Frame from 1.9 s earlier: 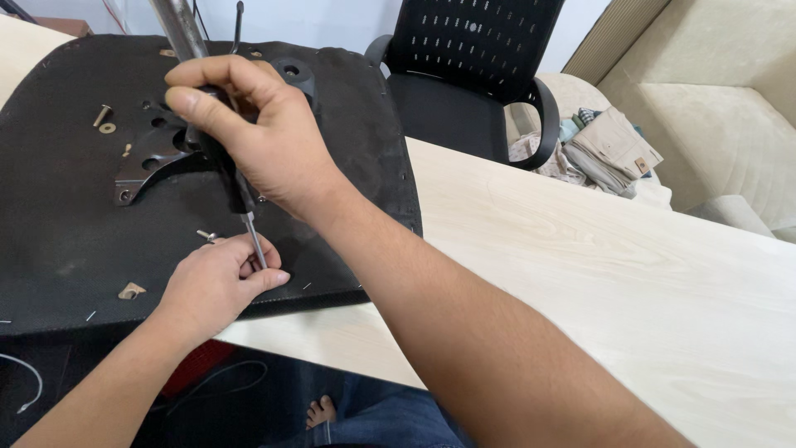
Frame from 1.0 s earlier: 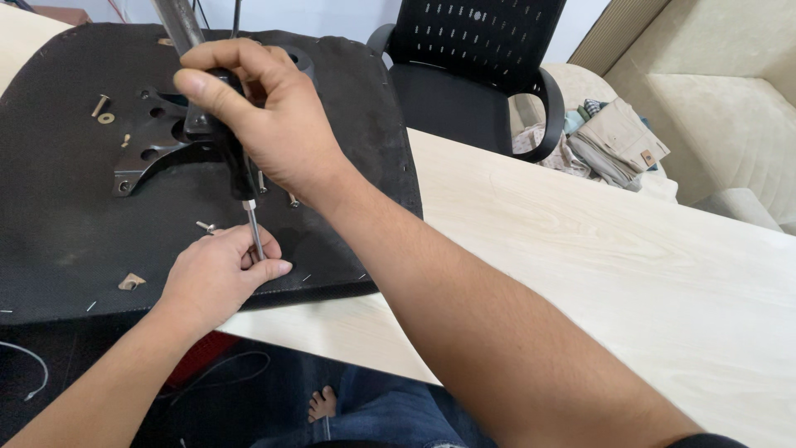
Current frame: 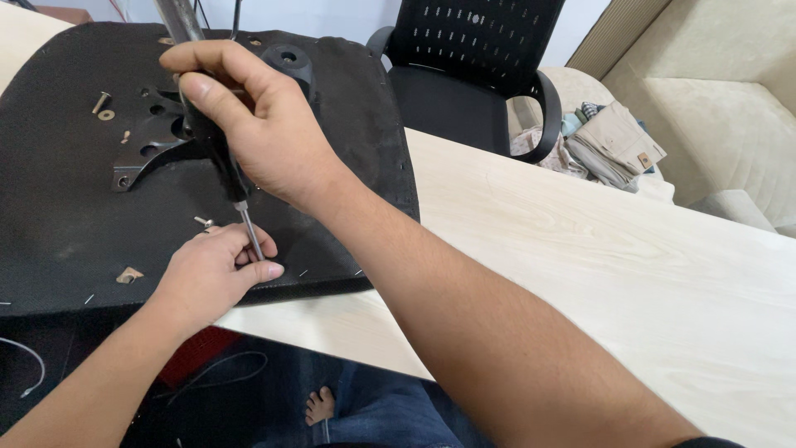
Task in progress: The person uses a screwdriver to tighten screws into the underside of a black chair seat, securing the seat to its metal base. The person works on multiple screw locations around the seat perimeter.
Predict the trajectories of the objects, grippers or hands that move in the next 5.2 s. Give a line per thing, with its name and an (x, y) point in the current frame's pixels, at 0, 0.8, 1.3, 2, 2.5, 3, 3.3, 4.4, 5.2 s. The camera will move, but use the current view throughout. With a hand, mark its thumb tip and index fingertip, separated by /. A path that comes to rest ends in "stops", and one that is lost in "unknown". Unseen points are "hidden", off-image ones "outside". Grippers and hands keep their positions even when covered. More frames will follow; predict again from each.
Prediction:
left hand: (284, 269)/(267, 256) (281, 272)/(268, 261) (267, 273)/(277, 245) (274, 263)/(273, 248) (277, 266)/(272, 251) (280, 270)/(271, 259) (281, 268)/(271, 258) (271, 273)/(275, 247) (276, 264)/(267, 260)
right hand: (182, 85)/(170, 66) (186, 99)/(184, 71) (184, 100)/(171, 77) (178, 90)/(173, 61) (172, 90)/(166, 61) (148, 89)/(143, 73) (167, 84)/(162, 60) (168, 101)/(156, 76) (182, 69)/(169, 64)

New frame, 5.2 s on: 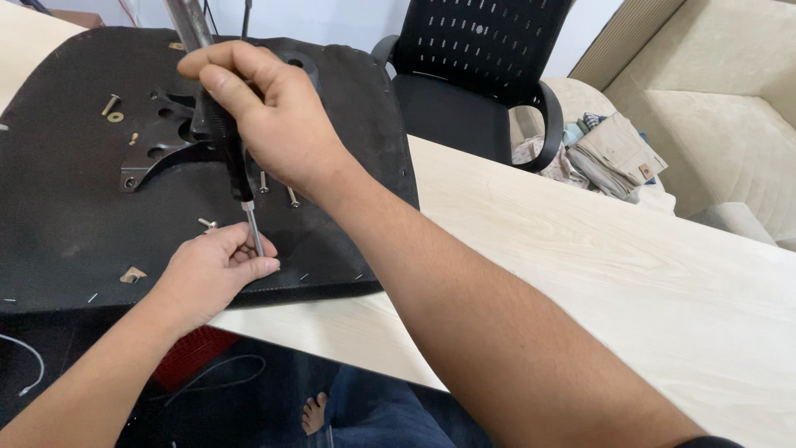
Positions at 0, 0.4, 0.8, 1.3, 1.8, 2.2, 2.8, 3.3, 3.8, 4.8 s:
black-handled screwdriver: (236, 171) (235, 173) (233, 176) (240, 173) (235, 178) (236, 181) (224, 189) (213, 175) (227, 187) (235, 164)
right hand: (197, 71)/(184, 66) (192, 78)/(179, 67) (191, 80)/(182, 77) (206, 78)/(195, 66) (199, 89)/(184, 67) (183, 90)/(188, 82) (170, 141)/(166, 69) (168, 156)/(155, 89) (178, 152)/(175, 85) (181, 148)/(194, 111)

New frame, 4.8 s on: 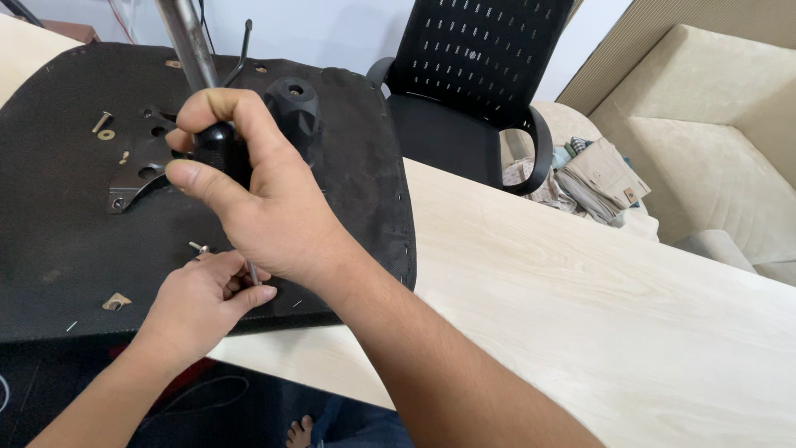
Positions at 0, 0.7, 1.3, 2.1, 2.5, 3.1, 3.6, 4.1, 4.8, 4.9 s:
black-handled screwdriver: (229, 187) (212, 195) (217, 210) (217, 223) (219, 217) (214, 218) (226, 210) stops
left hand: (277, 290)/(257, 288) (278, 290)/(257, 286) (275, 284)/(255, 286) (277, 286)/(261, 287) (273, 286)/(258, 284) (276, 287)/(260, 285) (276, 289)/(260, 286) (271, 288)/(269, 276) stops
right hand: (174, 170)/(189, 134) (150, 191)/(173, 129) (172, 149)/(173, 123) (151, 168)/(160, 127) (176, 161)/(174, 125) (170, 150)/(156, 138) (187, 124)/(178, 109) (179, 130)/(172, 119) (160, 120)/(152, 115) (181, 118)/(165, 110)

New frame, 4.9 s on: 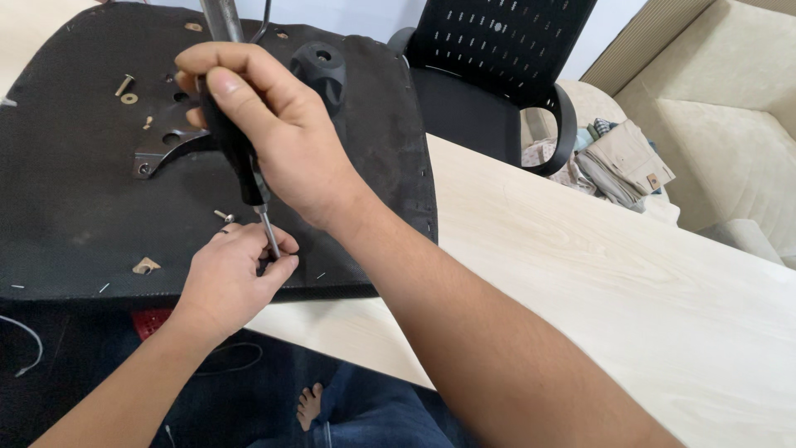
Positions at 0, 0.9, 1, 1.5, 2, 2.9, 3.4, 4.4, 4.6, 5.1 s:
black-handled screwdriver: (246, 175) (261, 181) (264, 179) (268, 164) (244, 169) (271, 173) (275, 173) (245, 183) (249, 182) (264, 187)
left hand: (294, 259)/(288, 250) (286, 268)/(290, 246) (286, 268)/(289, 246) (286, 266)/(285, 245) (291, 264)/(282, 246) (288, 258)/(275, 258) (303, 234)/(297, 218) (275, 214)/(269, 220) (287, 240)/(283, 237) (299, 279)/(288, 265)
right hand: (207, 77)/(189, 68) (251, 90)/(216, 82) (239, 88)/(222, 85) (232, 69)/(227, 64) (187, 65)/(178, 50) (246, 56)/(235, 85) (247, 81)/(255, 87) (177, 110)/(224, 116) (210, 125)/(217, 125) (232, 150)/(234, 138)

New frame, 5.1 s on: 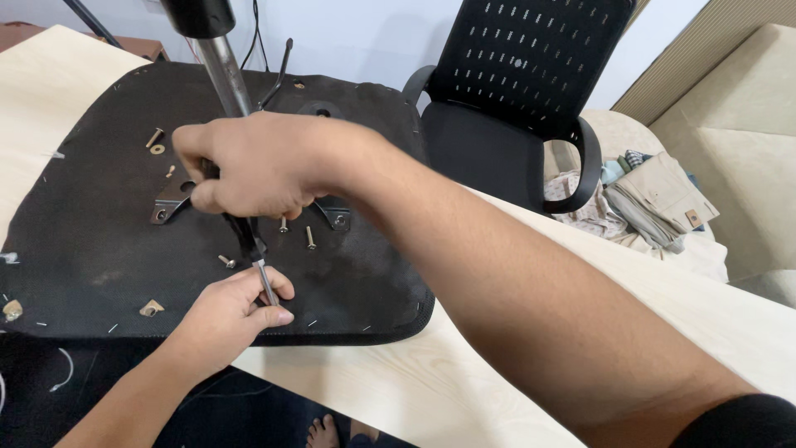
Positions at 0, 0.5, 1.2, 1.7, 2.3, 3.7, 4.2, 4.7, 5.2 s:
black-handled screwdriver: (245, 236) (256, 230) (254, 244) (255, 236) (252, 228) (239, 245) (261, 235) (254, 230) (249, 241)
right hand: (213, 206)/(219, 192) (208, 174)/(215, 162) (219, 221)/(209, 211) (222, 187)/(215, 189) (187, 169)/(176, 129) (195, 171)/(172, 164) (224, 184)/(215, 150) (218, 188)/(212, 150) (208, 205)/(200, 168)

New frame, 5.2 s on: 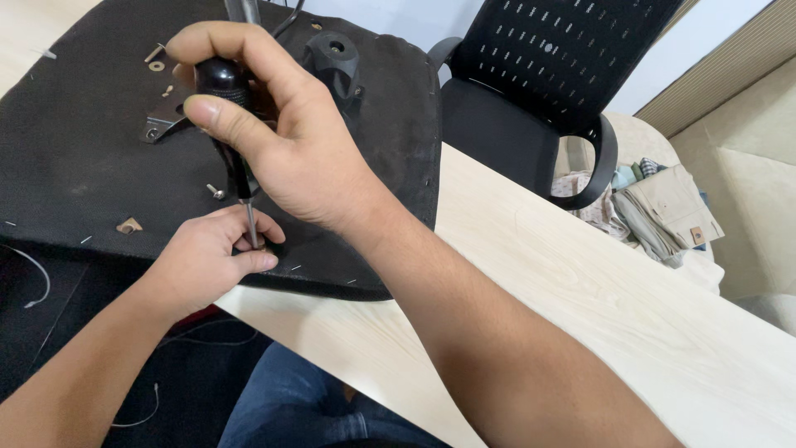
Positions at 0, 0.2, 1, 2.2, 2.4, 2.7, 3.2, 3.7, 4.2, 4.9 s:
black-handled screwdriver: (235, 167) (234, 168) (228, 165) (240, 160) (243, 154) (246, 148) (222, 150) (216, 152) (230, 153) (224, 150)
right hand: (192, 116)/(186, 70) (189, 119)/(182, 76) (178, 89)/(164, 60) (198, 85)/(203, 51) (203, 50)/(194, 29) (212, 60)/(202, 17) (165, 57)/(157, 23) (163, 49)/(151, 22) (188, 63)/(180, 22) (186, 46)/(173, 16)

